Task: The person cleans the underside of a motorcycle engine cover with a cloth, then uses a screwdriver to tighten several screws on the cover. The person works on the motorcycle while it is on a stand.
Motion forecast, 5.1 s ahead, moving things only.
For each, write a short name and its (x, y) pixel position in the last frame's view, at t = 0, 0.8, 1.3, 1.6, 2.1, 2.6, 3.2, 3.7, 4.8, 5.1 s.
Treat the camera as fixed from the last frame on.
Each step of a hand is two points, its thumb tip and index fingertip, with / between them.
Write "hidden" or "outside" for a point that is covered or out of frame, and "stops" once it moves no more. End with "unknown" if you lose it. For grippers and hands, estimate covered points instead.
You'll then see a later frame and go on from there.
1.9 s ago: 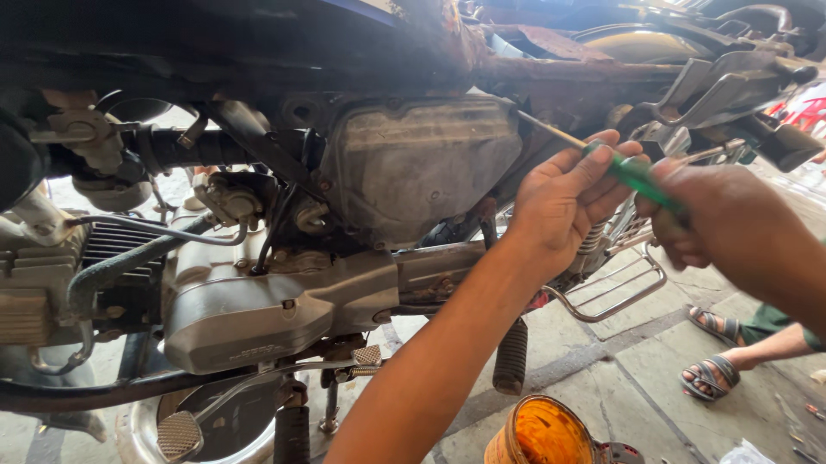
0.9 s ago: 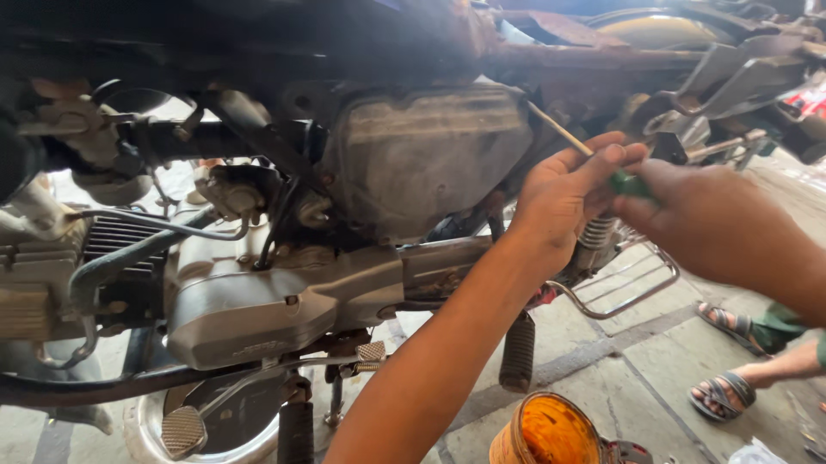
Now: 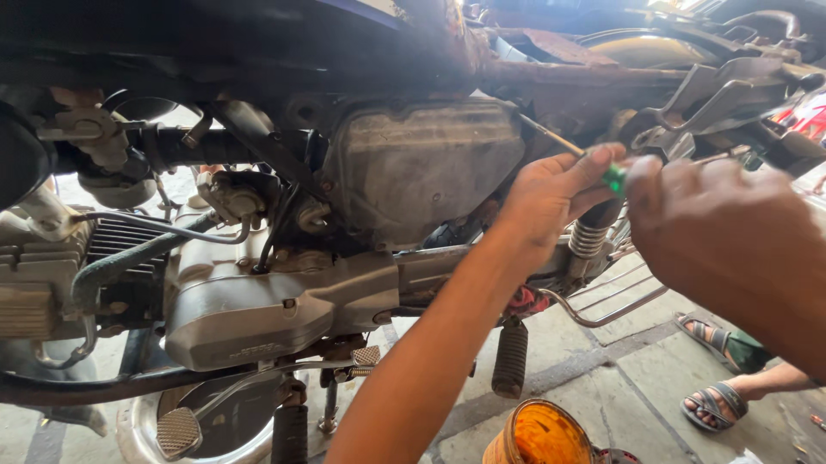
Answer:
green-handled screwdriver: (601, 168) (604, 165) (589, 165) (612, 160) (580, 190) (506, 296) (404, 314) (395, 314) (402, 311) (407, 313)
left hand: (601, 153)/(618, 161) (601, 147)/(621, 155) (594, 145)/(611, 143) (616, 145)/(629, 155) (594, 177)/(610, 182) (496, 253)/(508, 253) (400, 270)/(411, 278) (391, 275)/(404, 281) (400, 274)/(410, 280) (406, 272)/(415, 277)
right hand: (640, 201)/(659, 191) (638, 195)/(665, 184) (629, 185)/(645, 155) (613, 179)/(658, 179) (600, 219)/(612, 220) (521, 350)/(526, 315) (413, 363)/(427, 318) (399, 366)/(416, 325) (409, 348)/(398, 344) (417, 345)/(399, 345)

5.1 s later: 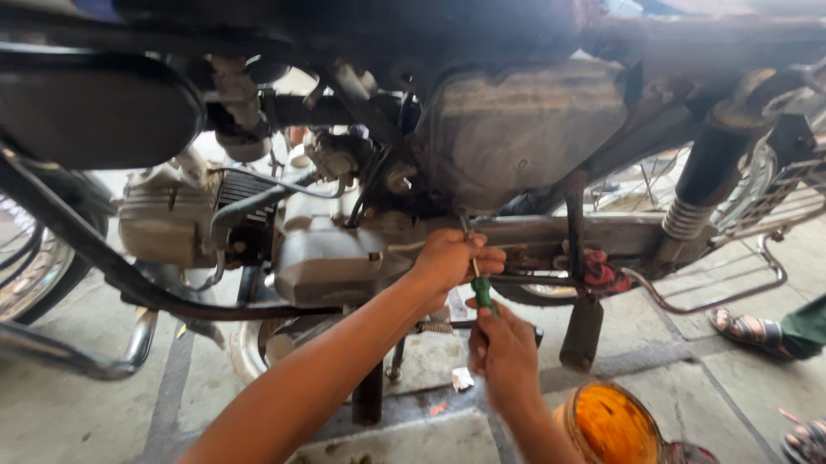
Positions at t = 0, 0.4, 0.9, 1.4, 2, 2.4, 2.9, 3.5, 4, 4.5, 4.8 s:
green-handled screwdriver: (479, 278) (489, 241) (457, 223) (458, 218) (464, 219) (560, 162) (560, 143) (548, 143) (551, 119) (568, 115) (569, 102)
left hand: (481, 239)/(489, 245) (473, 190)/(494, 201) (442, 172)/(467, 183) (443, 165)/(471, 177) (453, 165)/(478, 183) (545, 125)/(577, 136) (552, 110)/(589, 116) (538, 112)/(574, 118) (524, 82)/(563, 73) (545, 72)/(588, 69) (546, 62)/(600, 65)
right hand: (488, 310)/(469, 308) (500, 303)/(513, 248) (465, 283)/(479, 224) (462, 271)/(484, 242) (473, 264)/(462, 257) (576, 222)/(584, 178) (574, 201)/(589, 155) (563, 198)/(578, 150) (595, 172)/(590, 110) (592, 170)/(625, 157) (593, 149)/(595, 153)

